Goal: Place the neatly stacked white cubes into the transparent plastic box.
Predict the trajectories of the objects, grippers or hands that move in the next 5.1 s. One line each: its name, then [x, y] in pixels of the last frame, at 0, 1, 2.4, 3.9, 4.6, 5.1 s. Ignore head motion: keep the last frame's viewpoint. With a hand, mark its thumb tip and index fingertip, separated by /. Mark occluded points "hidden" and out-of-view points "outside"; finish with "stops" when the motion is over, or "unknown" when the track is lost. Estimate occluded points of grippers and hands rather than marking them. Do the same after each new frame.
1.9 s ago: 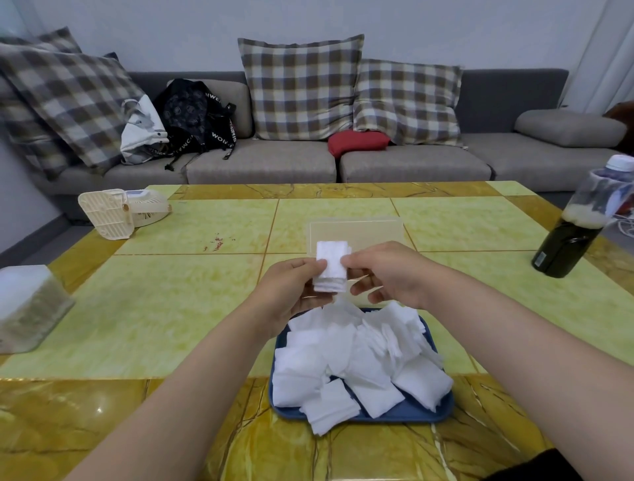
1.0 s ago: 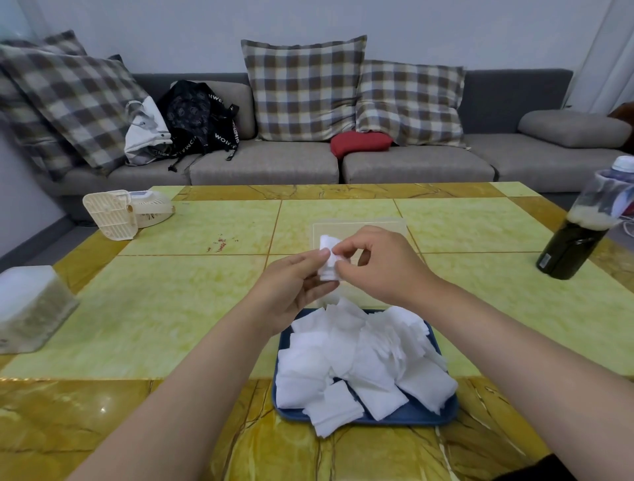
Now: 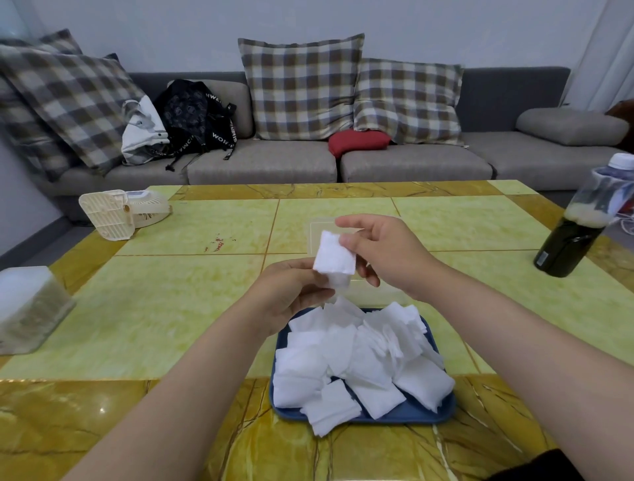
stack of white cotton pads: [335, 258] [340, 265] [325, 263] [324, 259] [328, 246] [331, 259]
left hand: [329, 284]/[335, 270] [329, 272]/[331, 267] [311, 252]/[319, 260] [324, 252]/[332, 259] [308, 266]/[319, 264] [319, 246]/[336, 254]
right hand: [345, 237]/[336, 223] [329, 274]/[325, 264] [334, 264]/[336, 245] [330, 252]/[328, 258] [351, 225]/[347, 227] [341, 245]/[338, 252]

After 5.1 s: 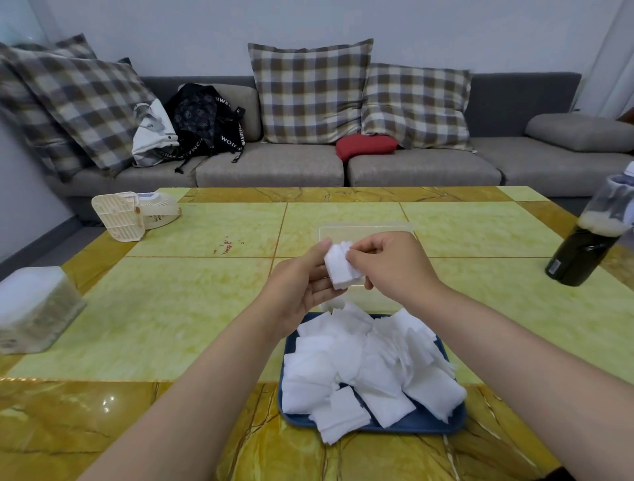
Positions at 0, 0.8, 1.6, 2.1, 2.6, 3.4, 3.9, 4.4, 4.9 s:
stack of white cotton pads: [342, 265] [362, 278] [346, 285] [343, 281] [343, 281] hidden hidden hidden hidden
stack of white cotton pads: hidden hidden hidden [345, 325] [340, 310] [340, 314] [338, 306] [332, 295] [310, 308]
left hand: [330, 251]/[346, 259] [329, 273]/[329, 265] [336, 286]/[344, 272] [337, 315]/[341, 314] [350, 317]/[312, 321] [328, 297]/[333, 304] [334, 300]/[338, 297] [323, 292]/[324, 291] [306, 299]/[304, 304]
right hand: [351, 251]/[349, 257] [375, 280]/[379, 275] [358, 285]/[352, 292] [353, 337]/[350, 333] [340, 321]/[346, 305] [336, 304]/[319, 293] [327, 296]/[326, 270] [328, 283]/[332, 287] [330, 298]/[329, 300]

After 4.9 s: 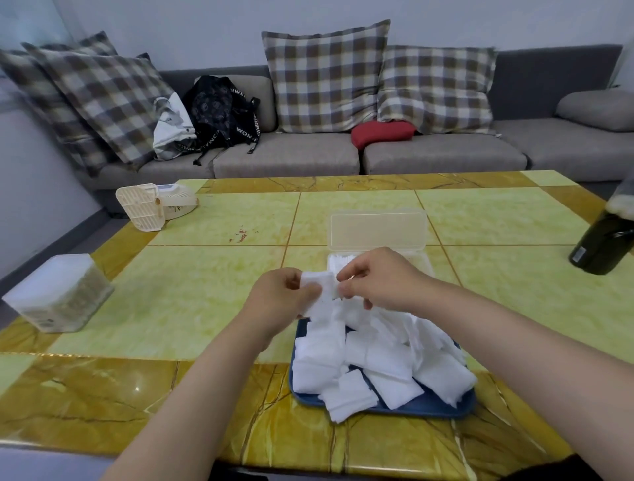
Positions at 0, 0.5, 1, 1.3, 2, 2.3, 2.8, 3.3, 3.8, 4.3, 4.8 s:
stack of white cotton pads: [320, 294] [292, 295] [298, 284] [291, 260] [324, 277] [324, 275] [303, 274] [299, 277] [323, 272] [318, 268] [323, 262]
left hand: [316, 285]/[315, 290] [292, 287]/[287, 294] [295, 276]/[294, 283] [285, 256]/[293, 251] [316, 277]/[321, 278] [315, 270]/[326, 276] [301, 272]/[303, 272] [293, 275]/[300, 273] [310, 265]/[323, 267] [308, 262]/[316, 264] [310, 265]/[320, 268]
right hand: [340, 284]/[338, 286] [297, 339]/[322, 338] [325, 303]/[329, 302] [341, 291]/[345, 292] [334, 266]/[330, 266] [329, 267]/[330, 267] [348, 279]/[352, 290] [341, 300]/[356, 296] [323, 277]/[328, 270] [334, 251]/[332, 261] [331, 250]/[335, 253]

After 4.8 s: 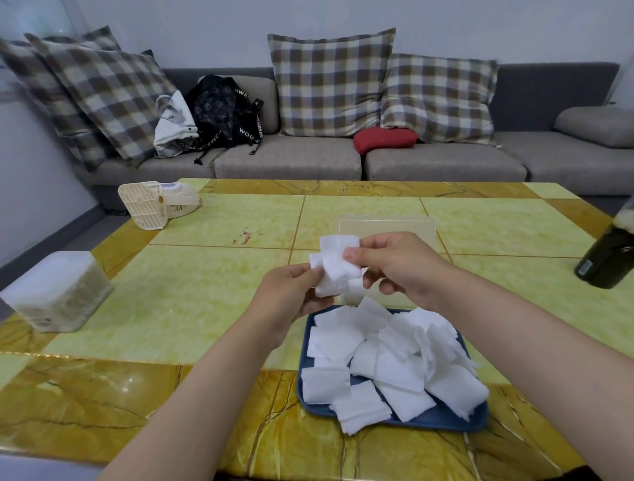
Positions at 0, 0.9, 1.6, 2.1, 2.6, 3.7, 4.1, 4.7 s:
stack of white cotton pads: [335, 268] [300, 277] [309, 284] [346, 285] [355, 277] [390, 265] [373, 281] [378, 279]
left hand: [321, 271]/[331, 274] [295, 282]/[300, 277] [304, 283]/[310, 287] [338, 283]/[343, 283] [343, 262]/[357, 276] [367, 268]/[369, 261] [362, 267]/[367, 263] [375, 269]/[378, 264]
right hand: [344, 256]/[347, 259] [333, 273]/[358, 286] [348, 313]/[340, 309] [353, 268]/[343, 266] [348, 259]/[349, 244] [399, 269]/[416, 257] [363, 267]/[391, 275] [392, 276]/[381, 284]

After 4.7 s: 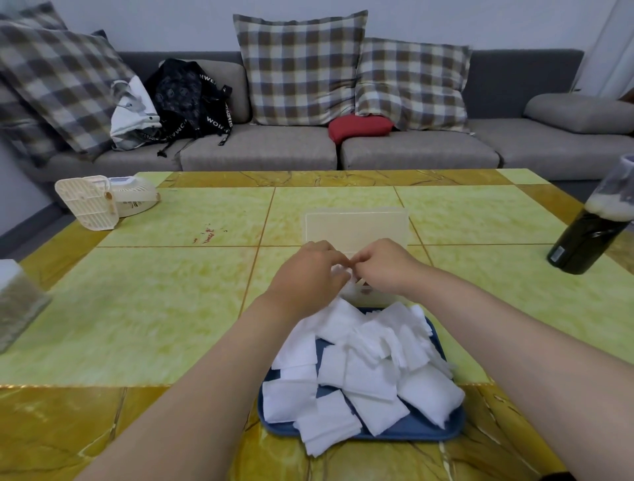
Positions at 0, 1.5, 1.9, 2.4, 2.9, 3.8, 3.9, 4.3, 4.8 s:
thin stack of white cotton pads: hidden [351, 280] [381, 253] [365, 269] [354, 275] [358, 270] [358, 270] hidden hidden
stack of white cotton pads: hidden hidden hidden hidden hidden [391, 322] [389, 319] [385, 285] [356, 293]
left hand: [344, 266]/[349, 260] [339, 274]/[341, 273] [340, 259]/[348, 253] [346, 269]/[350, 265] [352, 264]/[356, 253] [382, 310]/[379, 308] [378, 316]/[380, 300] [379, 283]/[370, 291] [343, 288]/[347, 298]
right hand: [364, 272]/[353, 282] [351, 277]/[351, 282] [384, 249]/[391, 252] [369, 263]/[383, 263] [368, 270]/[363, 281] [412, 313]/[372, 309] [408, 311]/[371, 302] [384, 287]/[402, 292] [417, 339]/[366, 342]

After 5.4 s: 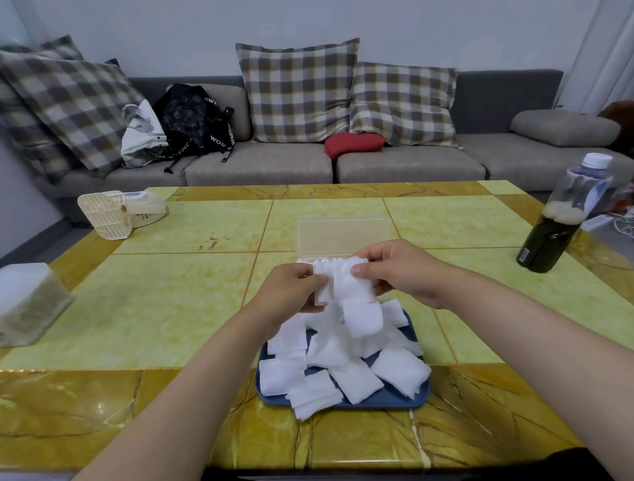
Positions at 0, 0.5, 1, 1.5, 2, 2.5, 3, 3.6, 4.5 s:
stack of white cotton pads: [340, 282] [334, 274] [335, 258] [332, 262] [350, 244] [362, 269] [351, 275] [349, 272] hidden
white cotton pad: hidden hidden hidden hidden [329, 312] [329, 312] [329, 312] [329, 312] [342, 298]
left hand: [322, 277]/[323, 290] [326, 271]/[328, 273] [307, 257]/[322, 266] [317, 247]/[331, 263] [320, 259]/[321, 262] [340, 267]/[346, 268] [341, 265]/[348, 262] [338, 284]/[350, 286] [337, 306]/[334, 306]
right hand: [351, 271]/[344, 268] [340, 263]/[346, 259] [345, 255]/[349, 252] [332, 258]/[342, 258] [358, 244]/[356, 243] [372, 263]/[379, 263] [364, 268]/[361, 278] [366, 275]/[356, 289] [343, 301]/[332, 269]

